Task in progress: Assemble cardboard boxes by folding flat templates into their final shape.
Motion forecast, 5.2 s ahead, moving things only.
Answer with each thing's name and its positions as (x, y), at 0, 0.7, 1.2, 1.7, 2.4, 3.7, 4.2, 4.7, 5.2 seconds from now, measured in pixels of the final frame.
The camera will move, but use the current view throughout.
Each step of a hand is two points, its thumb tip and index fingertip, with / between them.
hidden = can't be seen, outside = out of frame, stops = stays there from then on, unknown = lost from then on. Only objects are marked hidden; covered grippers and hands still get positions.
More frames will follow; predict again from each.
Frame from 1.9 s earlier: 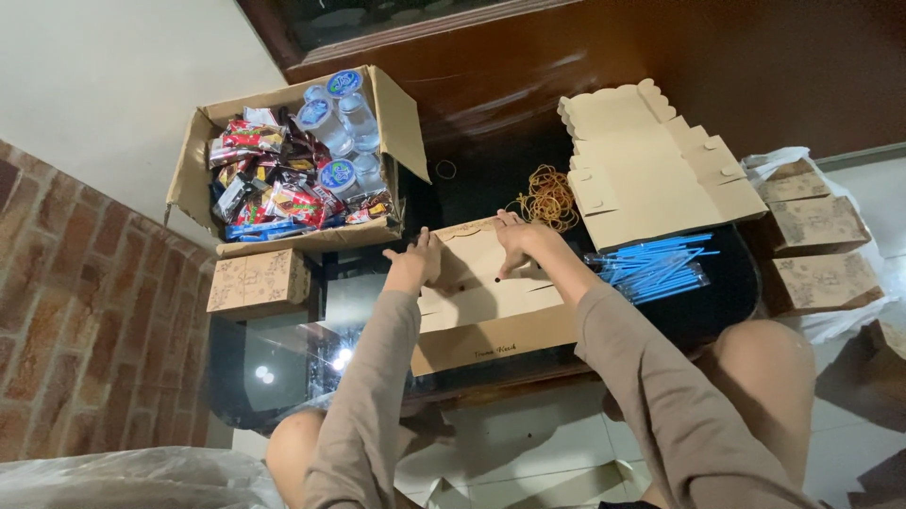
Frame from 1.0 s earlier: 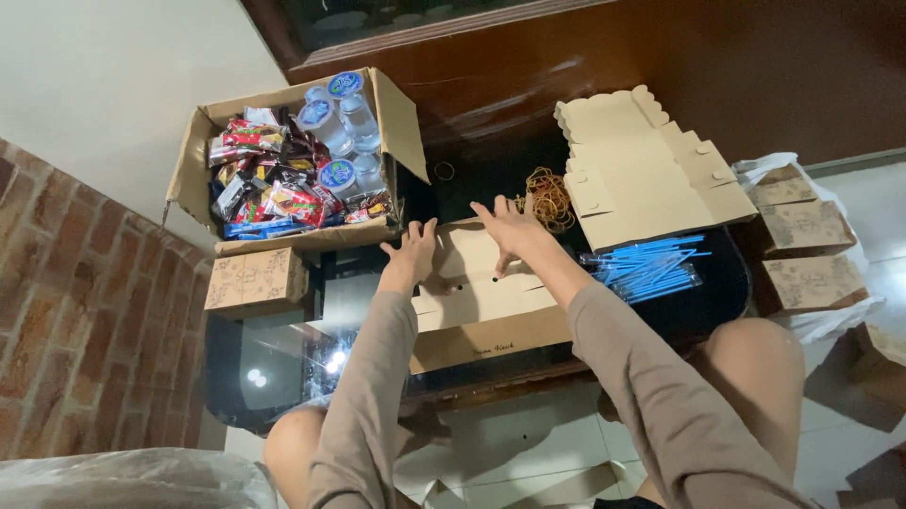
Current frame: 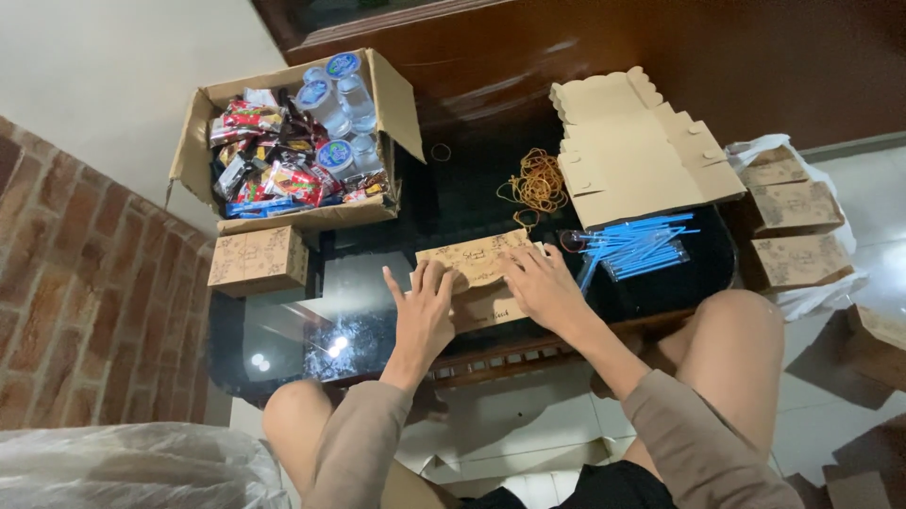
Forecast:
left hand: (439, 314)/(454, 279) (462, 318)/(458, 299) (463, 311)/(456, 297) (486, 302)/(468, 260) (469, 322)/(433, 269) (468, 328)/(442, 269) (443, 304)/(430, 282) (421, 275)/(406, 268) (446, 286)/(413, 236)
right hand: (504, 277)/(502, 263) (478, 297)/(474, 270) (502, 276)/(507, 244) (492, 291)/(494, 257) (492, 291)/(494, 257) (489, 314)/(493, 262) (497, 286)/(500, 243) (516, 244)/(537, 240) (496, 257)/(506, 236)

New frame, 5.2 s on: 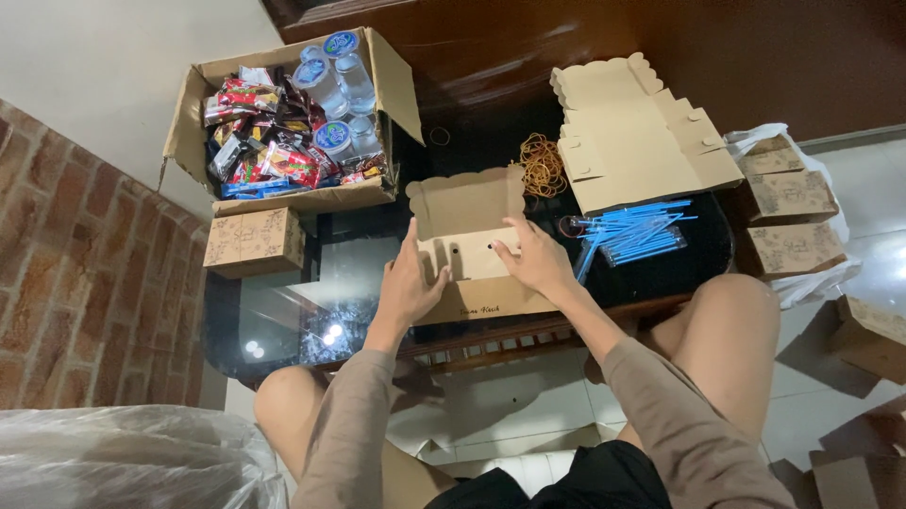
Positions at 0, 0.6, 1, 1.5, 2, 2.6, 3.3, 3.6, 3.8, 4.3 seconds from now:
brown cardboard box template: (474, 259) (476, 254) (478, 257) (477, 249) (476, 239) (473, 239) (464, 239) stops
left hand: (445, 271)/(413, 221) (458, 307)/(469, 282) (467, 329)/(469, 300) (478, 333)/(475, 297) (494, 308)/(476, 279) (494, 305)/(477, 280) (491, 282)/(466, 255) (490, 302)/(489, 269) stops
right hand: (496, 243)/(506, 222) (490, 251)/(503, 235) (494, 312)/(502, 260) (487, 285)/(498, 246) (508, 258)/(520, 231) (538, 254)/(558, 243) (502, 265)/(497, 255) (503, 280)/(501, 253) (494, 291)/(499, 260) (494, 274)/(496, 236)

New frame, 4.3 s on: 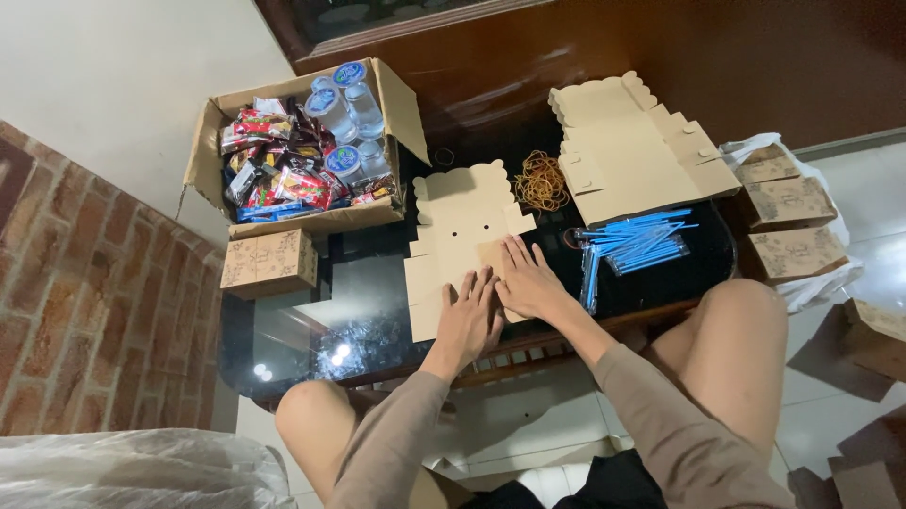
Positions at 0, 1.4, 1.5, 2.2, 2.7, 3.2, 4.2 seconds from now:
right hand: (502, 285)/(502, 248) (498, 277)/(502, 251) (499, 277)/(501, 250) (496, 280)/(501, 237) (494, 247)/(494, 216) (495, 254)/(508, 221) (456, 229)/(486, 202)

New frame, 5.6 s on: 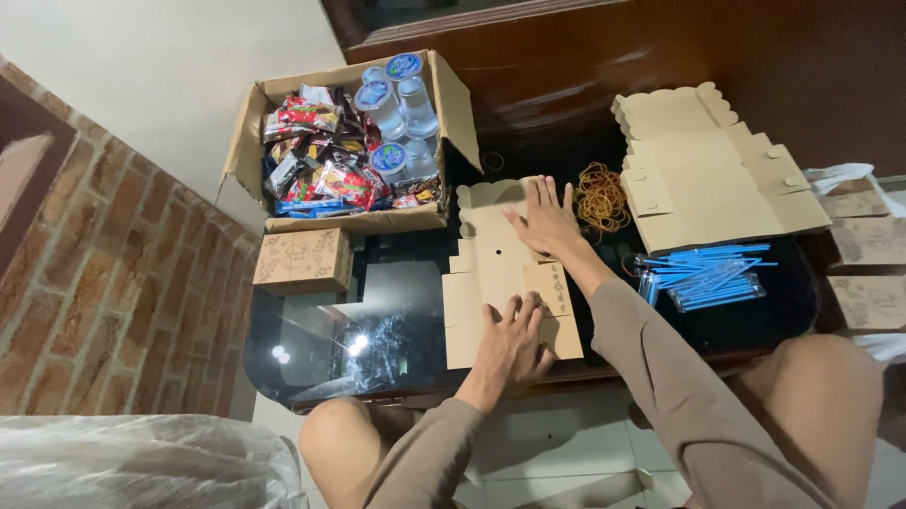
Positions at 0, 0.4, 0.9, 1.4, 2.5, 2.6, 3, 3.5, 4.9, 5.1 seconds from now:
brown cardboard box template: (505, 271) (506, 273) (511, 277) (514, 277) (517, 275) stops
left hand: (543, 354)/(541, 307) (545, 350)/(543, 309) (548, 348)/(537, 306) (497, 286)/(509, 285) (506, 307)/(507, 287) (507, 308)/(508, 286) (509, 307)/(509, 285) (515, 306)/(511, 288) (511, 343)/(510, 332) (508, 359)/(502, 333)
right hand: (502, 208)/(528, 184) (519, 235)/(543, 214) (535, 359)/(556, 313) (487, 402)/(497, 345) (543, 307)/(551, 272) (542, 313)/(552, 279) (542, 313)/(549, 275) (537, 313)/(546, 272) (538, 309)/(540, 278) (515, 321)/(541, 281)

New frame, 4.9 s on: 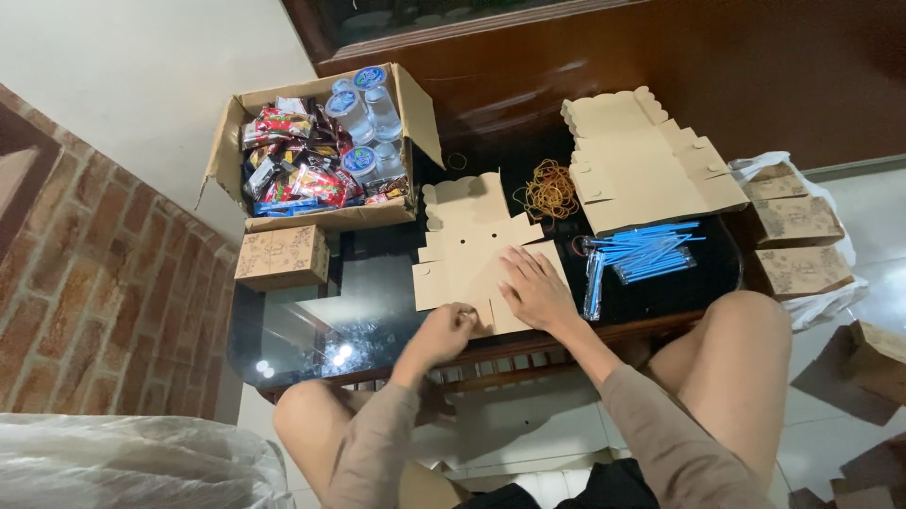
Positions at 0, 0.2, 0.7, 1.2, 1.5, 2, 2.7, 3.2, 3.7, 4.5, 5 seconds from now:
brown cardboard box template: (481, 257) (484, 259) (485, 257) (485, 257) (484, 257) (483, 258) (479, 261) (483, 260) (484, 259) (498, 267) (499, 267)
left hand: (474, 317)/(474, 310) (474, 335)/(468, 313) (507, 380)/(472, 337) (499, 335)/(466, 303) (522, 370)/(475, 339) (450, 320)/(422, 310) (435, 297)/(412, 294) (475, 308)/(467, 301) (455, 300)/(447, 277) (468, 294)/(433, 273) (465, 294)/(463, 272)
right hand: (498, 287)/(500, 261) (476, 297)/(501, 263) (478, 303)/(501, 254) (477, 305)/(502, 260) (476, 303)/(501, 259) (474, 304)/(492, 263) (472, 309)/(473, 276) (481, 307)/(471, 275) (470, 309)/(473, 278) (474, 304)/(491, 288) (479, 308)/(473, 265)

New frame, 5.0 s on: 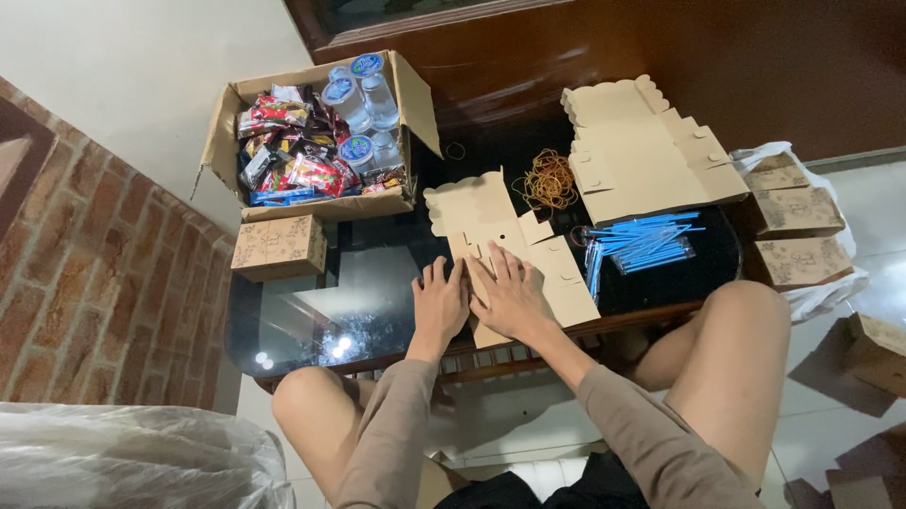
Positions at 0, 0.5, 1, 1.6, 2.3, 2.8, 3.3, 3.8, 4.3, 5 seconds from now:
brown cardboard box template: (495, 259) (498, 257) (498, 258) (500, 257) (497, 255) (500, 254) (502, 254) (503, 251) (514, 250) (500, 252)
left hand: (461, 285)/(460, 263) (456, 256)/(449, 235) (459, 259)/(439, 237) (455, 225)/(448, 206) (450, 216)/(422, 201) (450, 212)/(439, 188) (458, 261)/(457, 243) (503, 301)/(481, 279) (578, 357)/(557, 307) (499, 335)/(493, 303)
right hand: (475, 299)/(469, 256) (469, 295)/(469, 261) (472, 272)/(480, 264) (474, 269)/(475, 252) (476, 270)/(473, 251) (477, 273)/(474, 252) (480, 268)/(477, 253) (519, 280)/(510, 262) (538, 284)/(536, 251) (521, 295)/(523, 287)

